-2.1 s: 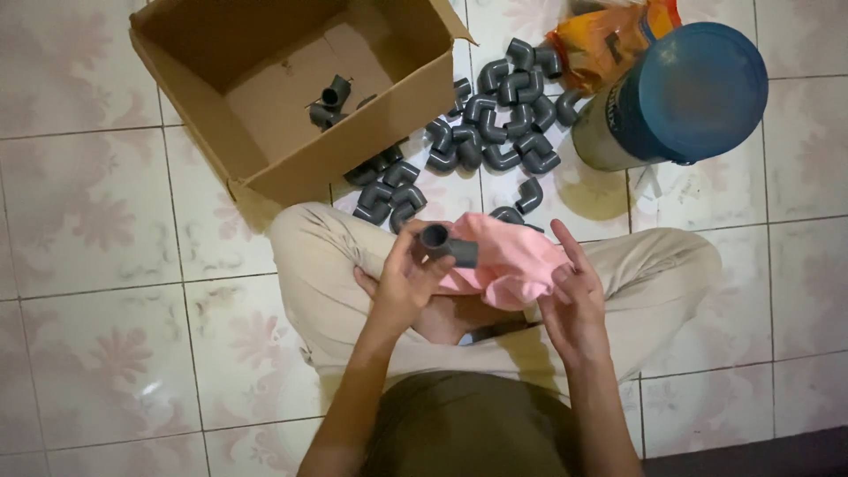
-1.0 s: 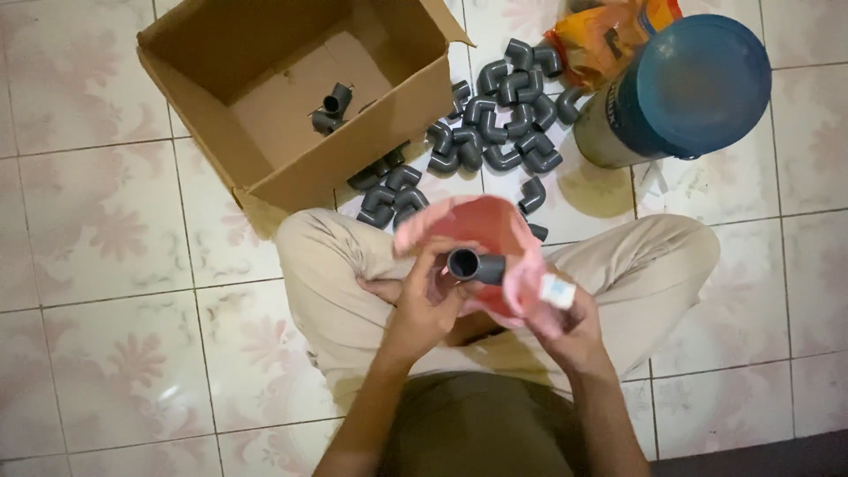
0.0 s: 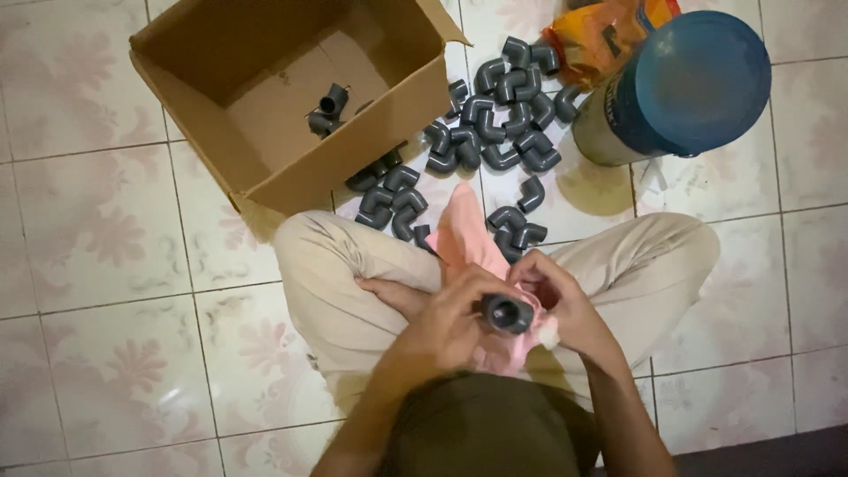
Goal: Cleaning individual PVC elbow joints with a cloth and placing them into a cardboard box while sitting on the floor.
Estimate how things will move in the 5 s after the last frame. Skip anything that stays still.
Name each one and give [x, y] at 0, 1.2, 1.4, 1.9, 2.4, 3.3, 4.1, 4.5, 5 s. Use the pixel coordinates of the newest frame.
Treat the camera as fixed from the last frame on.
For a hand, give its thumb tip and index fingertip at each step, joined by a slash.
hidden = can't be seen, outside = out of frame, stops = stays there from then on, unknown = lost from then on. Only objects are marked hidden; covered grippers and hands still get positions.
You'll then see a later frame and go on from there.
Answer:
gray PVC elbow joint: [507, 314] [506, 300] [508, 307] [505, 298] [483, 295] [489, 316] [489, 312] [456, 288] [474, 289]
pink cloth with white tag: [477, 258] [527, 245] [504, 343] [503, 270] [491, 268] [488, 262] [500, 285] [498, 277] [493, 267]
left hand: [479, 320]/[522, 301] [502, 335]/[501, 260] [506, 324]/[490, 284] [500, 317]/[500, 272] [492, 280]/[480, 285] [490, 302]/[477, 325] [498, 320]/[505, 279] [476, 300]/[463, 275] [482, 315]/[477, 277]
right hand: [511, 321]/[513, 277] [502, 315]/[510, 299] [496, 331]/[507, 314] [499, 296]/[502, 289] [483, 318]/[494, 305] [494, 315]/[496, 306] [495, 331]/[480, 306] [496, 309]/[496, 266] [481, 307]/[533, 249]

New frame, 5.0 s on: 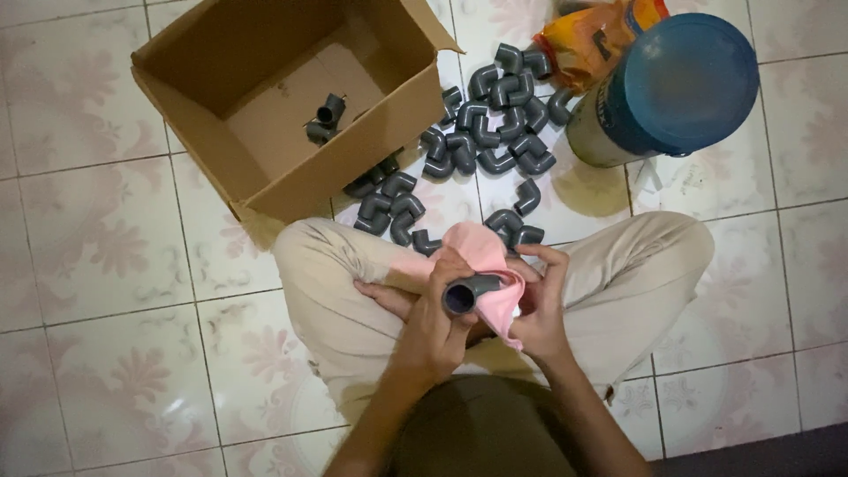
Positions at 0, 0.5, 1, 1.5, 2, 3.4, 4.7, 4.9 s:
gray PVC elbow joint: [468, 293] [491, 311] [521, 318] [490, 300] [487, 309] [466, 329] [421, 290] [428, 299]
pink cloth with white tag: [488, 272] [510, 291] [501, 282] [520, 298] [516, 310] [481, 300] [472, 298] [454, 296]
left hand: [476, 318]/[471, 281] [497, 314]/[502, 281] [518, 332]/[525, 295] [496, 331]/[479, 277] [499, 334]/[490, 293] [456, 325]/[470, 290] [420, 294]/[410, 253] [425, 303]/[419, 274]
right hand: [477, 311]/[526, 253] [507, 286]/[496, 310] [513, 288]/[507, 312] [500, 293]/[498, 304] [506, 293]/[497, 308] [481, 351]/[496, 317] [502, 293]/[486, 244] [479, 326]/[481, 284]

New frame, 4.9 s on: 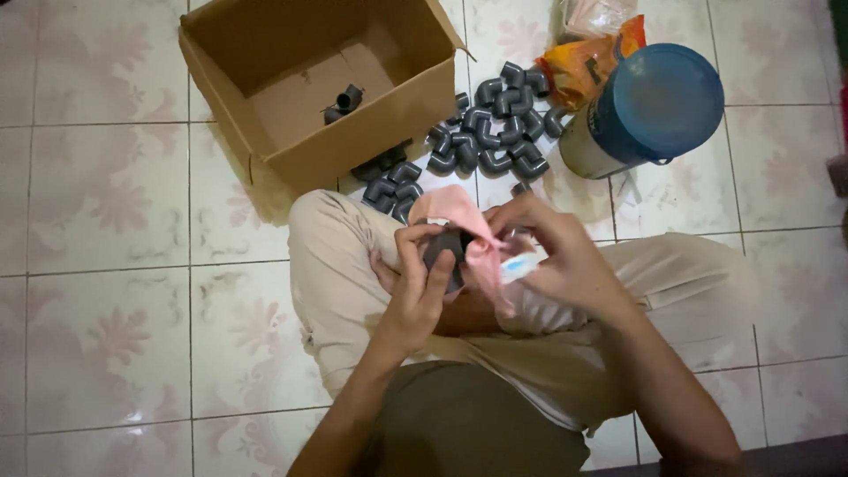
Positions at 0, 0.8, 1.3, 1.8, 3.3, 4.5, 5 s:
gray PVC elbow joint: [447, 253] [477, 279] [453, 269] [459, 260] [462, 251] [436, 241] [441, 286]
pink cloth with white tag: [474, 241] [493, 295] [469, 291] [484, 293] [468, 285] [463, 271] [474, 252]
left hand: [445, 252]/[438, 233] [502, 312]/[479, 239] [467, 271]/[459, 237] [476, 278]/[472, 240] [466, 302]/[459, 234] [448, 248]/[449, 233] [432, 262]/[438, 252]
right hand: [496, 267]/[499, 233] [483, 251]/[470, 227] [460, 289]/[476, 278] [485, 240]/[475, 253] [474, 271]/[479, 274] [454, 257]/[458, 228] [466, 290]/[460, 281]

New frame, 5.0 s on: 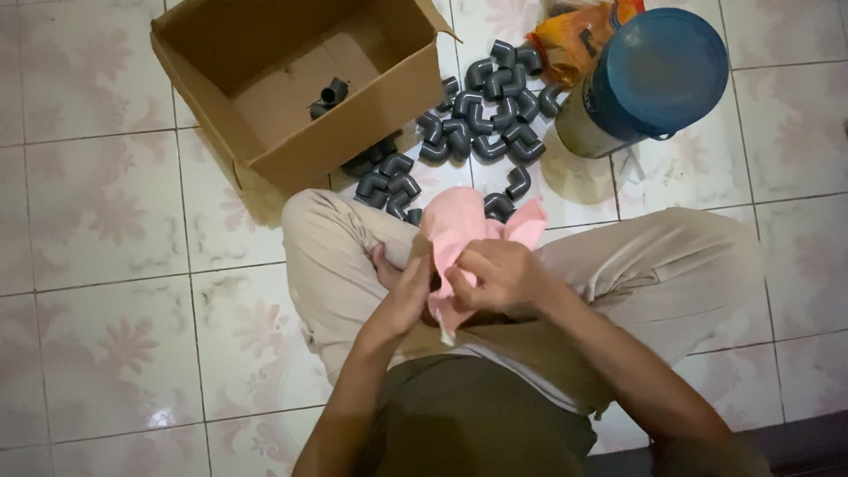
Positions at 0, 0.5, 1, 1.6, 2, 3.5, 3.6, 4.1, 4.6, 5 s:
gray PVC elbow joint: [435, 276] [455, 251] [476, 244] [447, 247] [467, 271] [440, 261] [434, 258] [410, 232] [420, 224] [450, 249]
pink cloth with white tag: [461, 242] [481, 257] [486, 252] [475, 259] [469, 259] [427, 255] [426, 250] [440, 228] [439, 212] [459, 240]
left hand: [423, 252]/[431, 241] [471, 263]/[452, 220] [474, 249]/[480, 225] [421, 239]/[436, 226] [478, 291]/[488, 269] [457, 278]/[438, 258] [450, 259]/[432, 262] [412, 222]/[421, 213] [425, 226]/[436, 213] [451, 264]/[452, 230]
right hand: [454, 282]/[447, 274] [476, 219]/[472, 233] [499, 228]/[493, 248] [475, 255]/[476, 235] [489, 260]/[498, 244] [468, 289]/[444, 257] [471, 285]/[451, 252] [456, 259]/[447, 257] [453, 244]/[481, 200] [466, 218]/[454, 237]

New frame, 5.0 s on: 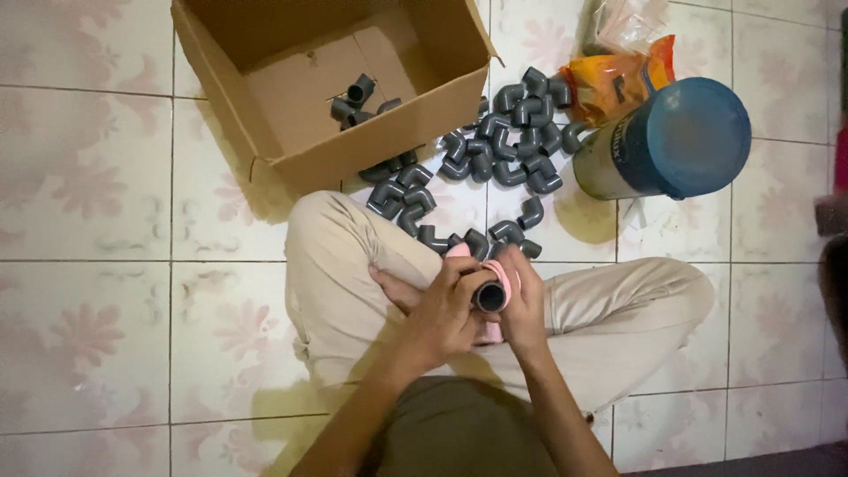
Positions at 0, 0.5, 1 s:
gray PVC elbow joint: [488, 294] [472, 283] [519, 277]
pink cloth with white tag: [493, 281] [498, 268] [519, 298]
left hand: [485, 309]/[494, 276] [477, 273]/[481, 258] [501, 288]/[525, 250]
right hand: [504, 260]/[487, 276] [479, 324]/[483, 292] [522, 270]/[522, 251]

